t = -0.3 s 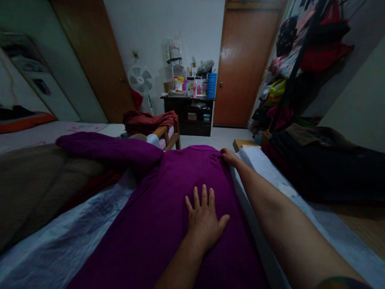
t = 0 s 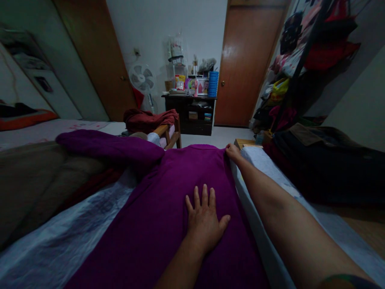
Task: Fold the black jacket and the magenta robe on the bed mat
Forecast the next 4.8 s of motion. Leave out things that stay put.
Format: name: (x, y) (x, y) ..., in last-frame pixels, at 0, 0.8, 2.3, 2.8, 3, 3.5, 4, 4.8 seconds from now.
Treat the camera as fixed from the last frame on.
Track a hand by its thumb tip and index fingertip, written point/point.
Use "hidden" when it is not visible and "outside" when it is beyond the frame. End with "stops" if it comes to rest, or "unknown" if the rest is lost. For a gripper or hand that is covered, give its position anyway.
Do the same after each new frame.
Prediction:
magenta robe: (179, 202) (180, 204) (181, 222) (175, 241) (170, 258) (163, 273) stops
right hand: (227, 151)/(225, 150) (206, 161)/(215, 154) (223, 228)/(228, 205) outside/(247, 268) outside/(255, 283) outside/(264, 283) outside/(242, 276) outside/(242, 282)

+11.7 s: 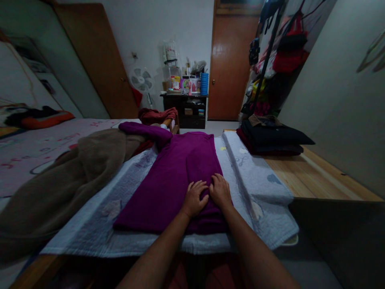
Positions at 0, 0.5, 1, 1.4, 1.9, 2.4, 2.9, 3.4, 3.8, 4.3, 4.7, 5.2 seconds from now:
left hand: (207, 196)/(210, 188) (207, 196)/(210, 188) (207, 196)/(210, 188) (207, 197)/(210, 188) (207, 196)/(210, 188) (207, 197)/(210, 188) (207, 196)/(210, 188) (207, 196)/(210, 188) (206, 194)/(208, 186) (205, 193)/(208, 187) (200, 190)/(203, 183) (200, 191)/(204, 184)
right hand: (213, 184)/(212, 177) (213, 184)/(212, 177) (213, 184)/(212, 177) (213, 184)/(211, 177) (213, 184)/(212, 176) (213, 184)/(212, 177) (213, 184)/(212, 177) (213, 184)/(212, 177) (212, 184)/(212, 177) (210, 191)/(211, 180) (209, 194)/(210, 183) (209, 195)/(209, 183)

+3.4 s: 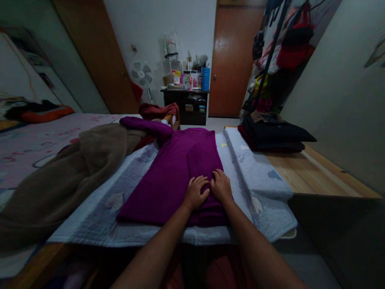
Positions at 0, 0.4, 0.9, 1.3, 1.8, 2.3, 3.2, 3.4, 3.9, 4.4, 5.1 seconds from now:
left hand: (208, 190)/(211, 183) (207, 188)/(209, 181) (206, 188)/(209, 182) (201, 185)/(204, 178) stops
right hand: (213, 179)/(213, 172) (213, 179)/(213, 172) (211, 186)/(212, 175) (210, 189)/(211, 178) stops

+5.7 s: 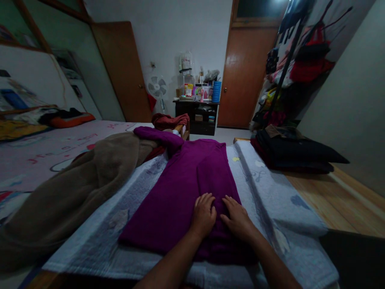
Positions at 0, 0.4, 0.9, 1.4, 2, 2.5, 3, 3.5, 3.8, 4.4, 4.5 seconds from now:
magenta robe: (191, 186) (191, 186) (191, 186) (190, 183) (191, 181) (192, 183) (194, 181) (194, 185) (193, 188) (195, 193) (195, 193)
left hand: (212, 208)/(216, 198) (217, 206)/(216, 196) (191, 171)/(191, 167) (178, 146)/(171, 140) (186, 148)/(175, 142) (194, 162)/(187, 157) (192, 160)/(192, 149) (193, 175)/(198, 169) (171, 186)/(171, 175) (165, 187)/(164, 179) (164, 187)/(163, 178)
right hand: (224, 214)/(222, 199) (212, 175)/(208, 170) (204, 175)/(205, 168) (205, 175)/(205, 169) (206, 175)/(205, 169) (206, 175)/(206, 169) (209, 170)/(210, 162) (216, 164)/(222, 160) (217, 163)/(232, 158) (220, 162)/(222, 164) (224, 159)/(224, 160)

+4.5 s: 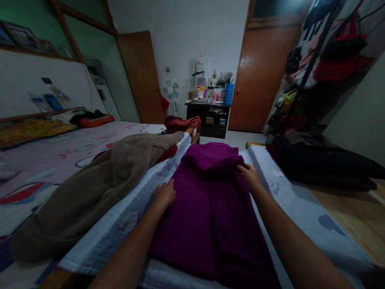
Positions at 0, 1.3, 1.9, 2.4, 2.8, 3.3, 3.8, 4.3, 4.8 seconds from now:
magenta robe: (205, 201) (214, 204) (221, 204) (222, 202) (219, 201) (218, 203) (219, 200) stops
left hand: (174, 191)/(173, 181) (192, 203)/(191, 186) (201, 213)/(201, 194) (203, 241)/(211, 219) (197, 233)/(206, 222) (196, 232)/(204, 230) (192, 213)/(192, 198) (192, 217)/(193, 201) (202, 225)/(198, 205)
right hand: (237, 166)/(238, 167) (276, 158)/(283, 151) (285, 157)/(290, 149) (266, 175)/(276, 166) (217, 191)/(213, 185) (202, 198)/(204, 188) (208, 201)/(207, 193) (201, 209)/(202, 194) (212, 210)/(218, 193)

